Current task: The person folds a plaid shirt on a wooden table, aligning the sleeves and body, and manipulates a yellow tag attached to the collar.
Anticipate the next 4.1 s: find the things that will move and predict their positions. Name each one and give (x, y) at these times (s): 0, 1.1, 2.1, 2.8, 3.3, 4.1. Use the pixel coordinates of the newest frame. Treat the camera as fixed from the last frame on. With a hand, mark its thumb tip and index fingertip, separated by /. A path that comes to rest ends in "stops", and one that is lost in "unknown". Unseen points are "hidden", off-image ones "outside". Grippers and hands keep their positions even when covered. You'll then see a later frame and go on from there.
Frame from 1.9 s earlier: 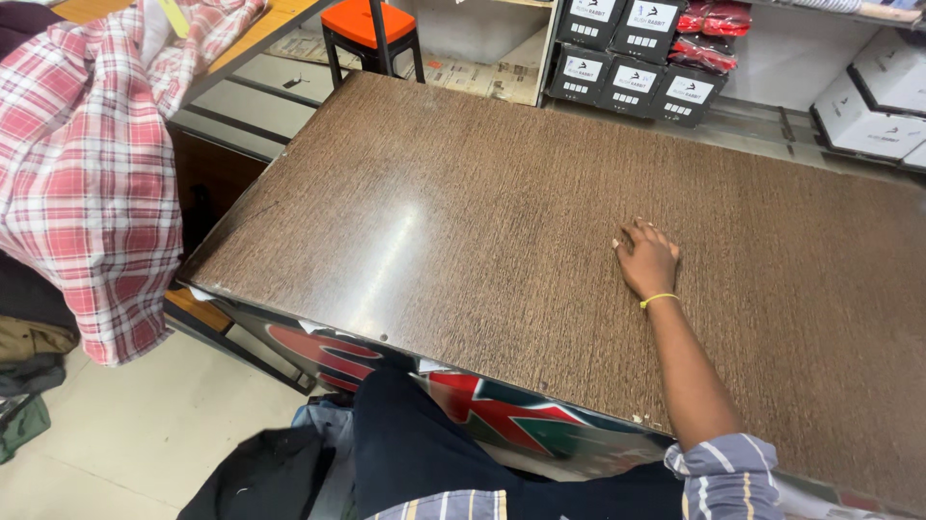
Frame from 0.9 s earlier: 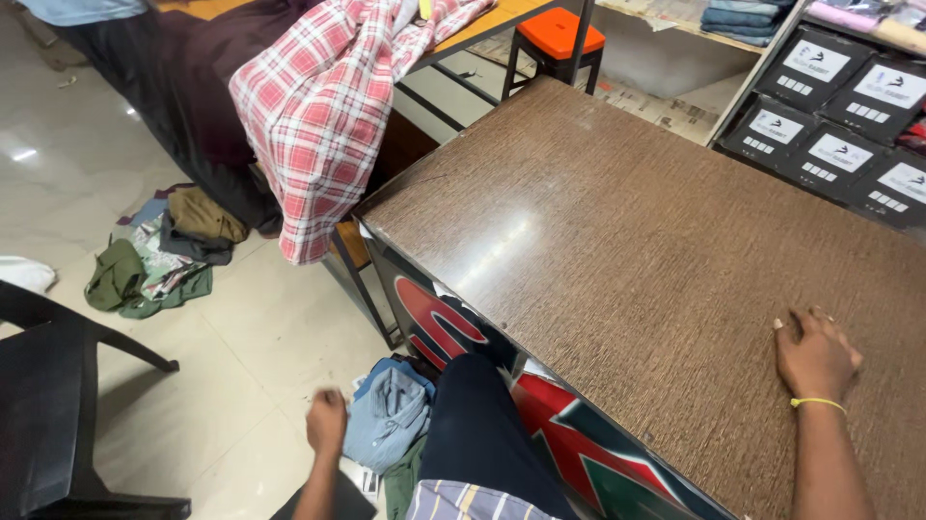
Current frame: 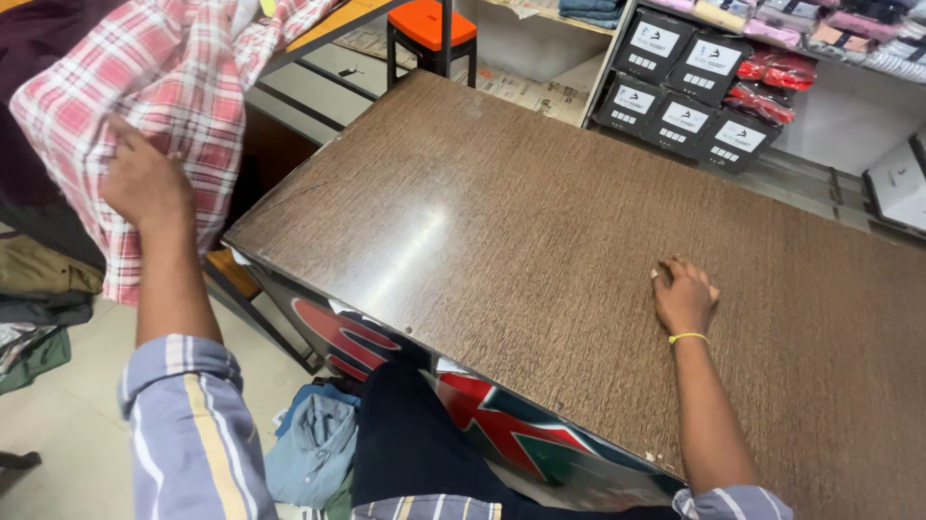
red and white plaid shirt: (152, 108) (505, 211) (538, 251) (584, 226) (588, 225) (564, 238)
yellow tag: (268, 7) (268, 7) (268, 7) (395, 123) (479, 200) hidden
left hand: (173, 157)/(103, 121) (580, 230)/(588, 236) (459, 204)/(454, 185) (454, 205)/(460, 204) (463, 203)/(462, 201) (461, 201)/(461, 200)
right hand: (654, 276)/(665, 262) (672, 264)/(672, 257) (556, 334)/(559, 285) (693, 333)/(708, 313) (546, 414)/(551, 414) (634, 276)/(656, 249)

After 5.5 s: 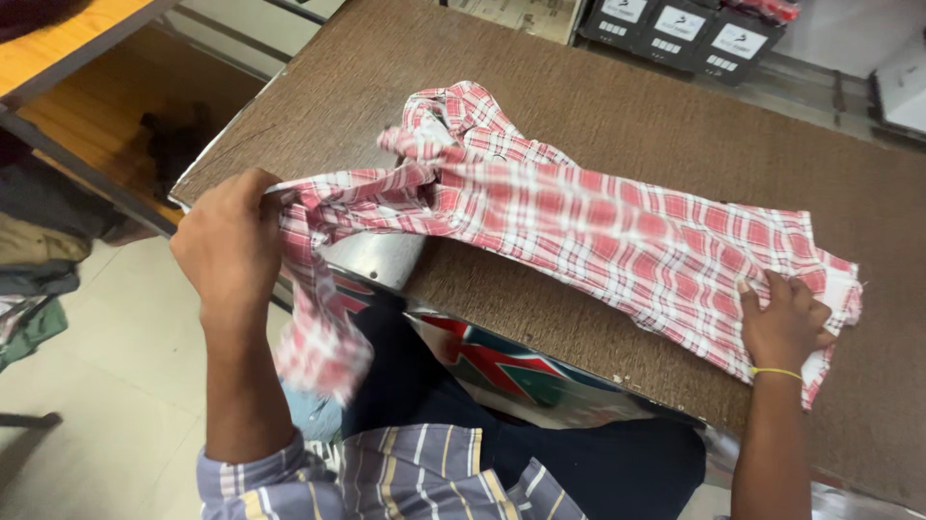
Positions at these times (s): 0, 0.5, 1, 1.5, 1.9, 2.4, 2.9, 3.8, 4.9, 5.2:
red and white plaid shirt: (586, 231) (583, 255) (588, 263) (614, 222) (594, 253) (623, 262) (589, 283) (592, 258) (588, 270) (584, 258)
left hand: (281, 212)/(280, 212) (333, 283)/(325, 275) (413, 232)/(404, 203) (392, 171)/(387, 137) (382, 213)/(385, 222) (382, 215)/(376, 205) (473, 169)/(471, 137) (475, 113)/(479, 106) (459, 112)/(452, 124) (454, 103)/(447, 101)
right hand: (740, 287)/(767, 274) (775, 289)/(787, 285) (806, 356)/(829, 362) outside (798, 346)/(837, 345) outside (773, 306)/(799, 290) (735, 227)/(746, 191) (826, 301)/(876, 264) (869, 210)/(878, 215)

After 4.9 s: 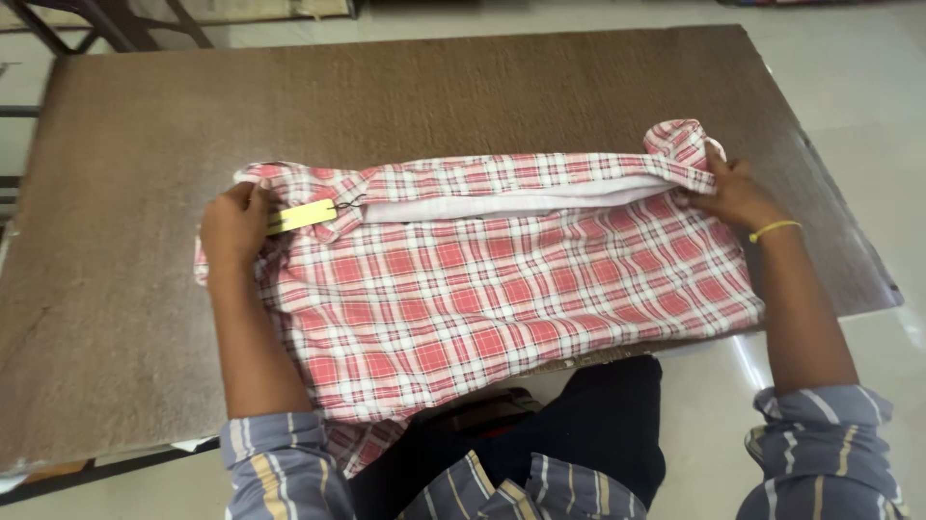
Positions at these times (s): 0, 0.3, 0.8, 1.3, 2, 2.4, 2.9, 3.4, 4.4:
red and white plaid shirt: (485, 274) (475, 260) (478, 259) (497, 258) (491, 253) (493, 261) (487, 246) (498, 252) (476, 255)
left hand: (262, 183)/(263, 196) (250, 175)/(243, 174) (271, 186)/(214, 158) (293, 170)/(285, 168) (572, 183)/(563, 155) (478, 182)/(476, 189) (251, 201)/(235, 215) (201, 193)/(193, 194) (248, 209)/(237, 187)
right hand: (687, 193)/(708, 144) (682, 95)/(691, 96) (645, 106)/(658, 102) (659, 119)/(662, 114) (705, 112)/(695, 104) (703, 108)/(691, 131) (659, 132)/(667, 143) (676, 142)/(689, 126) (672, 131)/(676, 121)

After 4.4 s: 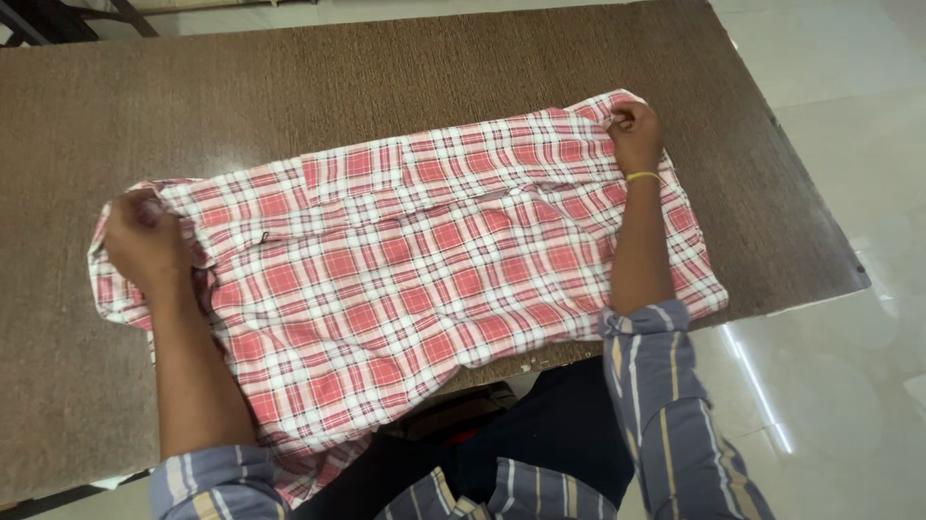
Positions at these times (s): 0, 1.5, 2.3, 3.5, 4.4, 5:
red and white plaid shirt: (420, 260) (438, 270) (443, 276) (449, 275) (442, 277) (453, 275)
yellow tag: hidden hidden (195, 230) (206, 233) (231, 260) (266, 196)
left hand: (167, 222)/(152, 200) (188, 219)/(153, 185) (204, 245)/(198, 220) (205, 240)/(191, 220) (197, 250)/(184, 267) (176, 226)/(172, 238)
right hand: (621, 120)/(624, 110) (337, 300)/(328, 277) (321, 333)/(300, 317) (327, 327)/(309, 318) (324, 325)/(310, 318) (326, 319)/(318, 316)

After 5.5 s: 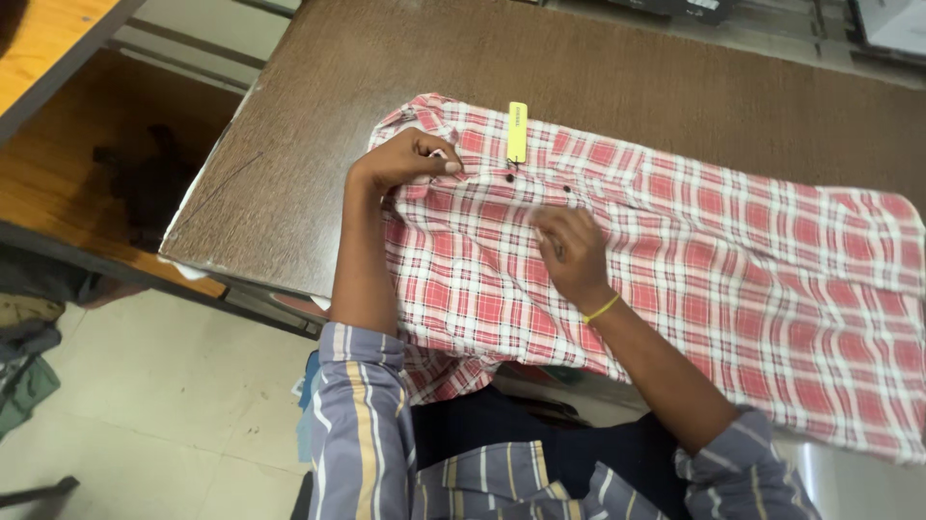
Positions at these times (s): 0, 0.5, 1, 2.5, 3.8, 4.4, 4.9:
red and white plaid shirt: (637, 274) (600, 270) (606, 266) (645, 282) (650, 263) stops
left hand: (452, 177)/(455, 175) (431, 170)/(433, 165) (409, 177)/(414, 173) (446, 183)/(431, 176) (440, 185)/(432, 181) (439, 189)/(431, 181) (433, 190)/(433, 181)
right hand: (531, 230)/(531, 217) (563, 217)/(558, 198) outside (781, 293)/(793, 266) (451, 194)/(461, 171) (446, 180)/(461, 167) (448, 173)/(460, 170)

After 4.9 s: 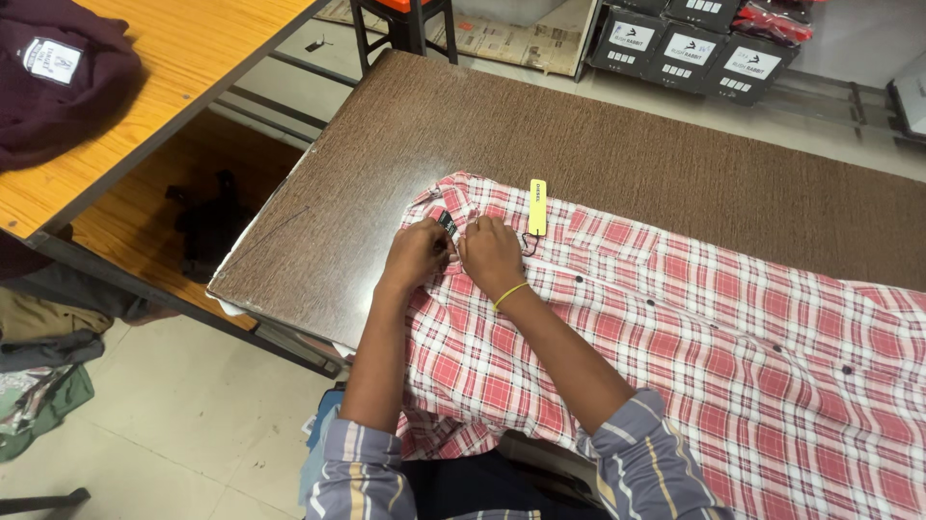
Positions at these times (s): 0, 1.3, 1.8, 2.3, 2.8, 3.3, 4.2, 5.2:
left hand: (446, 254)/(446, 246) (455, 246)/(447, 239) (453, 239)/(449, 235) (465, 228)/(447, 233) (462, 228)/(457, 241) (462, 225)/(455, 231) stops
right hand: (461, 239)/(473, 236) (472, 226)/(471, 227) (471, 229)/(473, 227) (476, 223)/(475, 221) (478, 227)/(475, 225) (479, 221)/(476, 222) (478, 227)/(473, 227) (470, 232)/(471, 227)

